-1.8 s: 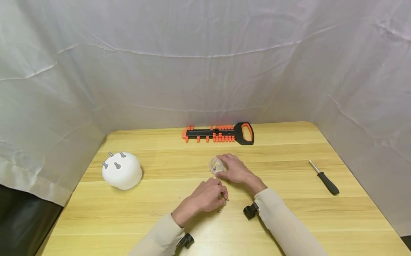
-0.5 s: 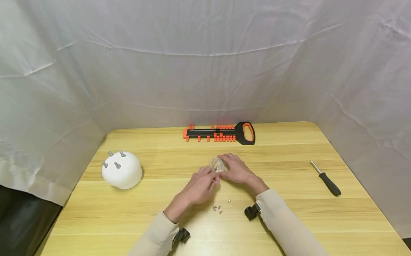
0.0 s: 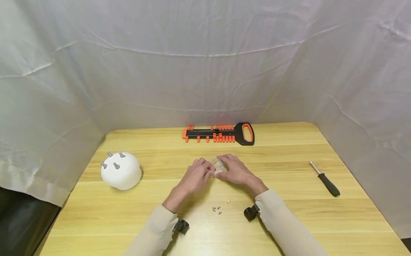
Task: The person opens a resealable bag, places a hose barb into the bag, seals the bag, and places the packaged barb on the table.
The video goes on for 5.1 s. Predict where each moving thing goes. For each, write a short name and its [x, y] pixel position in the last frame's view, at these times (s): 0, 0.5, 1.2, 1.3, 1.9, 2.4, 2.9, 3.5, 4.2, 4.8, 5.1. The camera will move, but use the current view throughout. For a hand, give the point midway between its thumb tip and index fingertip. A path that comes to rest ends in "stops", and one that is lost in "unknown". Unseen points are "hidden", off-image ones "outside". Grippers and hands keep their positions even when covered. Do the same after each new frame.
left hand: [214, 172] [215, 166] [216, 170] [217, 173] [218, 190] [217, 205] [217, 206] [217, 208] [214, 182] [215, 168] [216, 166]

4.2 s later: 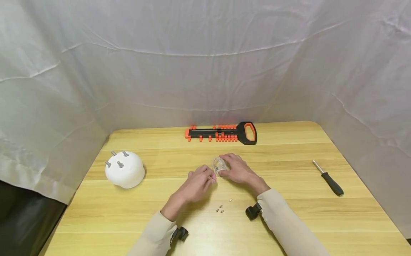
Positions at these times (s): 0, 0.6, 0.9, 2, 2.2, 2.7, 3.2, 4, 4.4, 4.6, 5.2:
left hand: [216, 181] [217, 167] [218, 165] [215, 177] [216, 183] [220, 199] [221, 205] [223, 206] [223, 206] [222, 203] [218, 181]

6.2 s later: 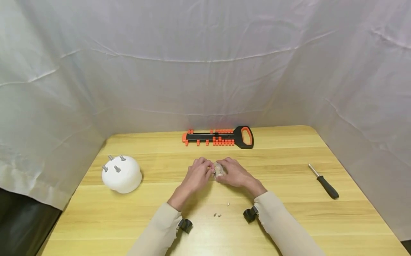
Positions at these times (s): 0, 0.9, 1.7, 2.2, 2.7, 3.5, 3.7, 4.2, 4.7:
left hand: [215, 170] [213, 172] [221, 191] [228, 201] [230, 206] [229, 207] [228, 206] [220, 190] [214, 177]

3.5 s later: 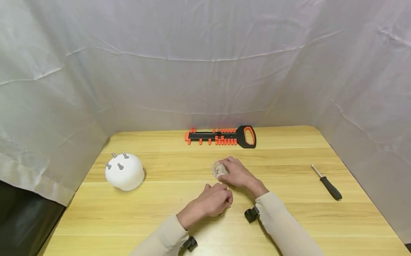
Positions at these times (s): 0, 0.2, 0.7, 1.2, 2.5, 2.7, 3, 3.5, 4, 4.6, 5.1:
left hand: [231, 206] [230, 206] [222, 189] [216, 176] [221, 169] [220, 171] [216, 178] [218, 193] [218, 213] stops

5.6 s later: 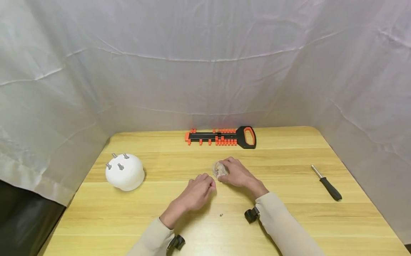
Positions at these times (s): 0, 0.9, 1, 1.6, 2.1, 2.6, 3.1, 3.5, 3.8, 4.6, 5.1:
left hand: [216, 189] [218, 171] [218, 170] [219, 169] [221, 180] [224, 196] [223, 213] [222, 217] [223, 217] [218, 194] [218, 179]

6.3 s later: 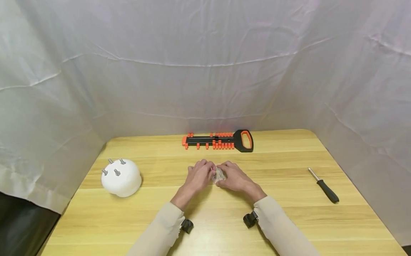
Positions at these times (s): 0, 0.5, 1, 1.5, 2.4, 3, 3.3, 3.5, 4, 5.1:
left hand: [216, 171] [214, 177] [217, 179] [215, 178] [212, 177] [211, 171] [210, 168] [211, 166] [214, 166] [209, 153]
right hand: [218, 174] [219, 174] [222, 170] [230, 168] [239, 172] [235, 177] [233, 185] [231, 190] [229, 194] [229, 187]

